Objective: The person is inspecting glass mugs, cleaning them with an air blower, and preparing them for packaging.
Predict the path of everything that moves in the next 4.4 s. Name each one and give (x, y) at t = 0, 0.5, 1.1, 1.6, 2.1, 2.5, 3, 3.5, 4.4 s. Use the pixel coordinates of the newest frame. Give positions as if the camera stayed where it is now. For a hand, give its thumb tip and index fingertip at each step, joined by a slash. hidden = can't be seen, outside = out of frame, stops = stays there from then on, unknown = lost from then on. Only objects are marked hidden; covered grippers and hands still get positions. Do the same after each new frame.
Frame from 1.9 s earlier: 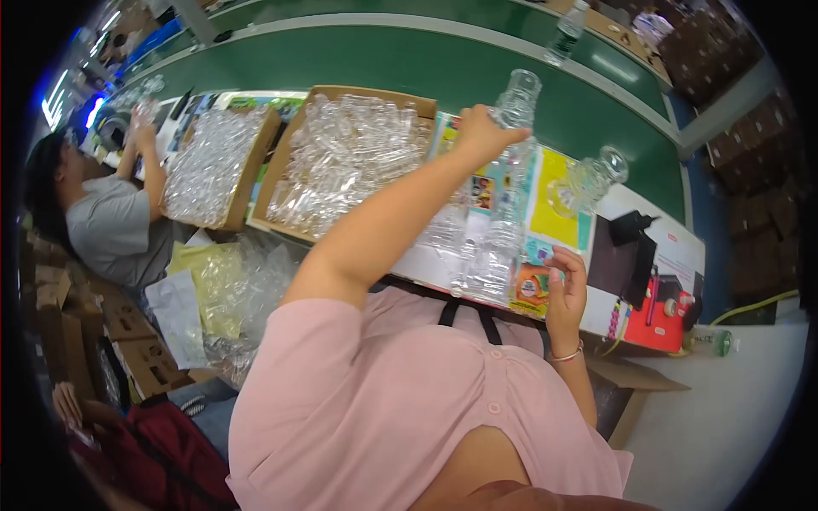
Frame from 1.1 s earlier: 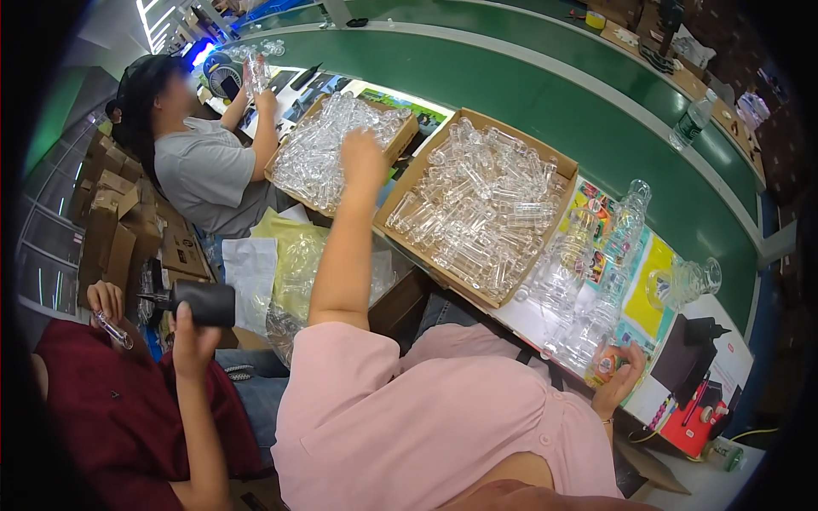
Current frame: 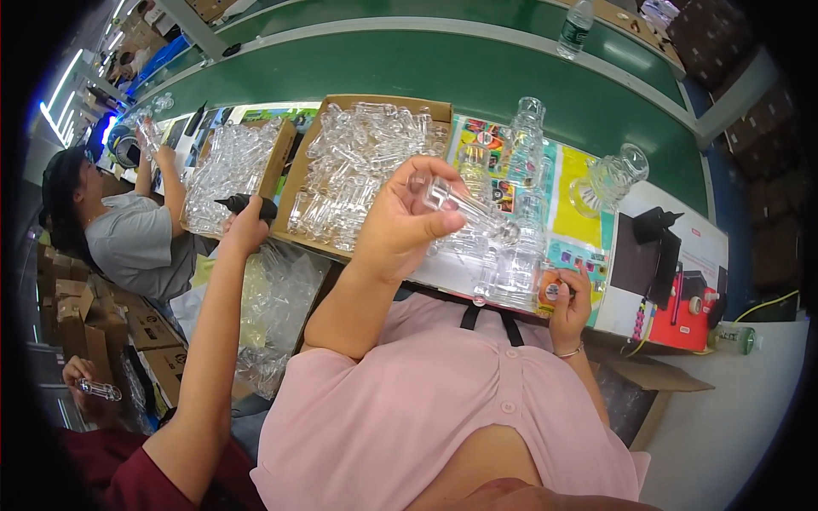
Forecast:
small clear glass handle: (470, 211) (507, 220) (547, 226) (542, 225) (547, 231) (495, 246) (513, 244) (557, 264) (561, 259)
black squeeze bottle with nozzle: (649, 225) (649, 225) (649, 225) (649, 225) (649, 225) (651, 223) (672, 270) (691, 247) (639, 327)
left hand: (461, 223)/(451, 177) (520, 179)/(537, 154) (494, 129)/(577, 205) (498, 138)/(573, 206) (548, 253)/(554, 210) (489, 253)/(490, 239) (505, 258)/(506, 224) (537, 284)/(537, 249) (537, 295)/(529, 261)
right hand: (565, 285)/(564, 278) (565, 286)/(562, 279) (561, 287)/(558, 280) (559, 286)/(557, 280) (578, 285)/(601, 268) (637, 229)/(666, 226) (660, 289)/(675, 260) (721, 268)/(702, 247) (637, 342)/(659, 293)

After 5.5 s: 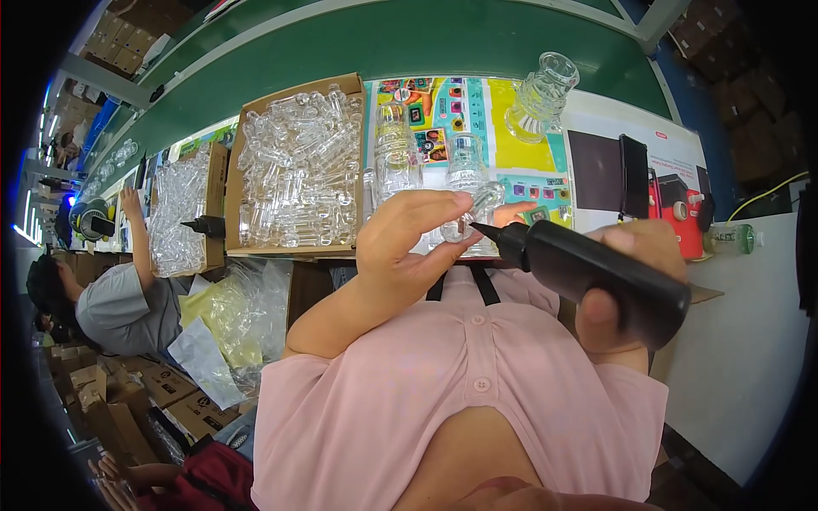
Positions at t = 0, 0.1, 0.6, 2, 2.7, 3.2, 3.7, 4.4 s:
small clear glass handle: (473, 211) (474, 216) (467, 233) (467, 228) (520, 229) (529, 223) (570, 241) (561, 256)
black squeeze bottle with nozzle: (598, 278) (593, 290) (584, 325) (609, 141) (605, 146) stops
clear glass figurine body: (468, 169) (468, 169) (468, 169) (468, 169) (468, 169) (491, 185) (487, 202) (496, 212)
left hand: (464, 236)/(465, 202) (467, 239)/(466, 197) (477, 260)/(472, 201) (458, 203)/(468, 191) (492, 226)/(489, 223) (500, 236)/(496, 188) (476, 279)/(461, 172) (478, 283)/(468, 183)
right hand: (566, 292)/(603, 232) (557, 306)/(605, 259) (546, 340)/(606, 311) (596, 144)/(617, 140) (540, 217)/(538, 191) (552, 199)/(539, 186) (613, 228)/(584, 192) (572, 266)/(574, 222)

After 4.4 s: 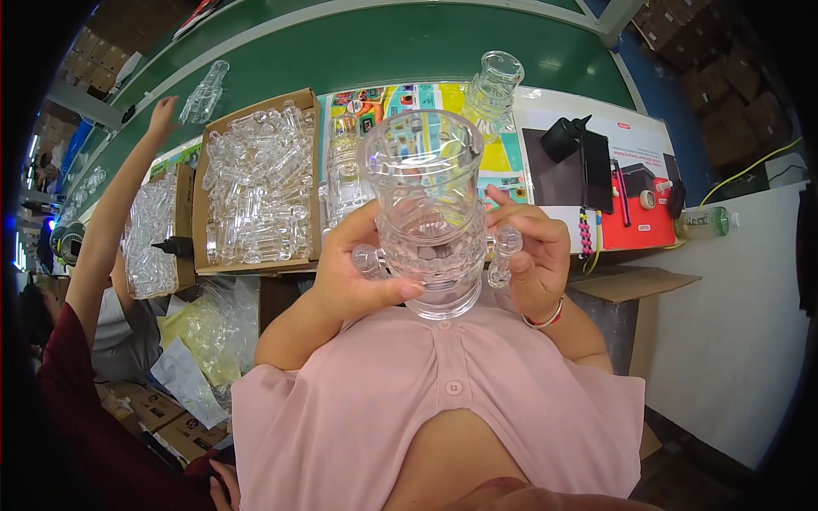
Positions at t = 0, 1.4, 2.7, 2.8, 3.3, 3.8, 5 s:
small clear glass handle: (504, 255) (476, 222) hidden hidden hidden hidden hidden
black squeeze bottle with nozzle: (561, 138) (561, 138) (561, 138) (561, 138) (561, 138) (564, 137) (560, 180)
clear glass figurine body: (429, 217) (402, 256) (347, 37) stops
small clear glass handle: hidden hidden hidden hidden (146, 189) (372, 207) (424, 207)
left hand: (415, 288)/(406, 190) (409, 281)/(388, 201) (172, 217)/(167, 210) (167, 210)/(162, 201) (157, 184)/(149, 181) (346, 215)/(341, 192) (411, 253)/(373, 221)
right hand: (516, 265)/(515, 220) (484, 229)/(472, 199) (422, 53)/(436, 49) (413, 66)/(433, 51) (536, 169)/(539, 143) (549, 145)/(574, 135) (639, 169)/(600, 120)

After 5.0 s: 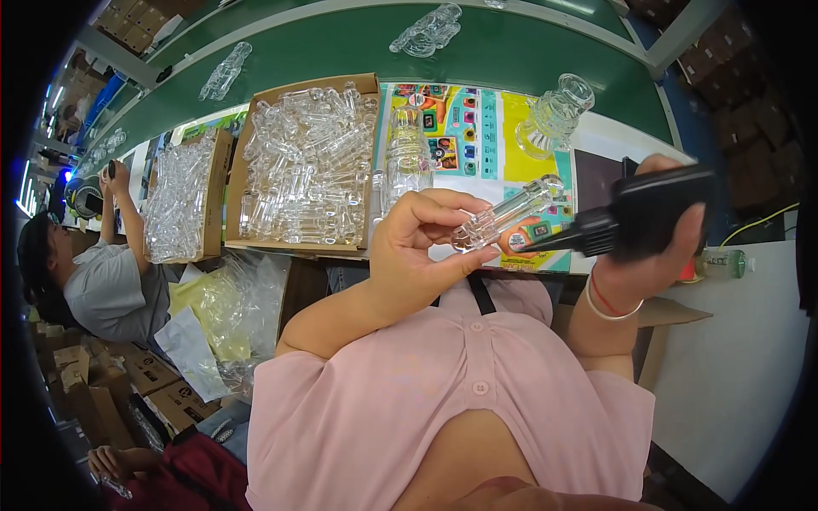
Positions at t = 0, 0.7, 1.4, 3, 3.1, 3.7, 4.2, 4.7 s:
black squeeze bottle with nozzle: (645, 213) (613, 271) (617, 265) (606, 295) (609, 289) (651, 163) (605, 154) (610, 160)
small clear glass handle: (507, 213) (505, 214) (497, 221) (474, 245) (476, 245) (482, 239) (481, 241) (482, 234)
left hand: (485, 256)/(458, 219) (486, 260)/(454, 222) (479, 254)/(466, 222) (476, 263)/(466, 213) (476, 264)/(467, 214) (471, 243)/(456, 198) (476, 233)/(474, 200) (482, 211)/(475, 211)
right hand: (699, 214)/(671, 164) (633, 301)/(635, 220) (646, 289)/(633, 213) (582, 350)/(624, 279) (591, 337)/(626, 261) (657, 182)/(647, 156) (594, 159)/(612, 155) (573, 232)/(586, 192)

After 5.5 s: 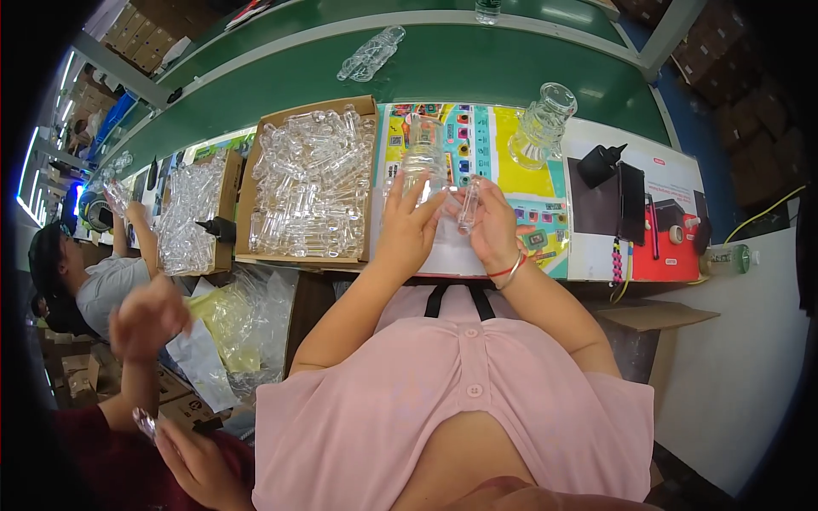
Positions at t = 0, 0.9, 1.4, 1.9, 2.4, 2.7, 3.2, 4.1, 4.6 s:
small clear glass handle: (469, 207) (520, 237) (537, 269) (535, 276) (544, 323) (537, 305) (526, 280) (526, 247) hidden
clear glass figurine body: (422, 166) (458, 212) (481, 233) (484, 241) (501, 347) (507, 387) (477, 234) (475, 310) (474, 129)
left hand: (434, 214)/(440, 187) (484, 257)/(471, 179) (475, 298)/(448, 212) (477, 322)/(441, 215) (467, 351)/(504, 288) (461, 386)/(496, 381) (470, 275)/(469, 207) (453, 299)/(463, 281) (416, 209)/(402, 176)
right hand: (485, 181)/(473, 177) (545, 211)/(529, 194) (552, 264)/(542, 236) (544, 279)/(545, 245) (580, 354)/(541, 274) (563, 398)/(491, 362) (544, 179)/(502, 189) (520, 268)/(521, 224) (506, 142)/(497, 136)

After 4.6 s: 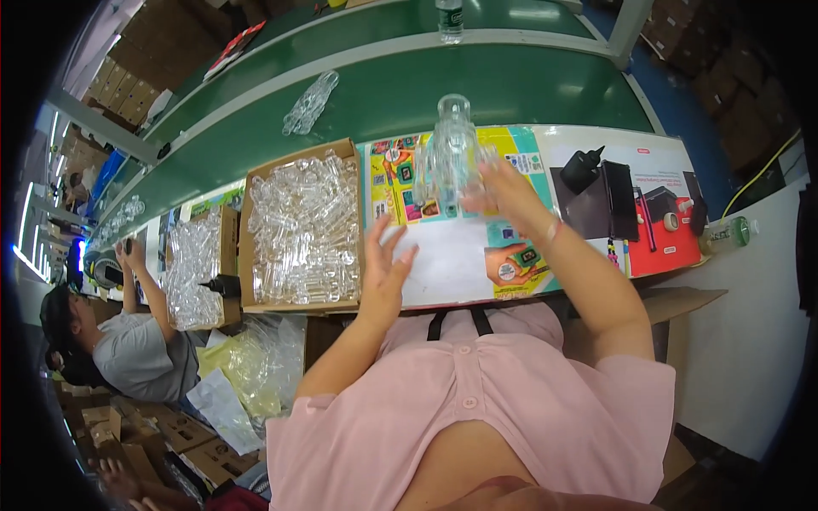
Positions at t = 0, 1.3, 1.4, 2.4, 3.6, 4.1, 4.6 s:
clear glass figurine body: (452, 156) (440, 75) stops
stack of bagged glass bodies: hidden hidden hidden (620, 355) (345, 112) (380, 136) (394, 145)
left hand: (404, 249)/(387, 217) (527, 316)/(532, 308) (530, 318)/(534, 310) (588, 378)/(615, 389) unknown
right hand: (484, 165)/(476, 159) (618, 426)/(630, 424) (617, 427)/(627, 426) (649, 331)/(648, 329) (456, 237)/(445, 194) unknown

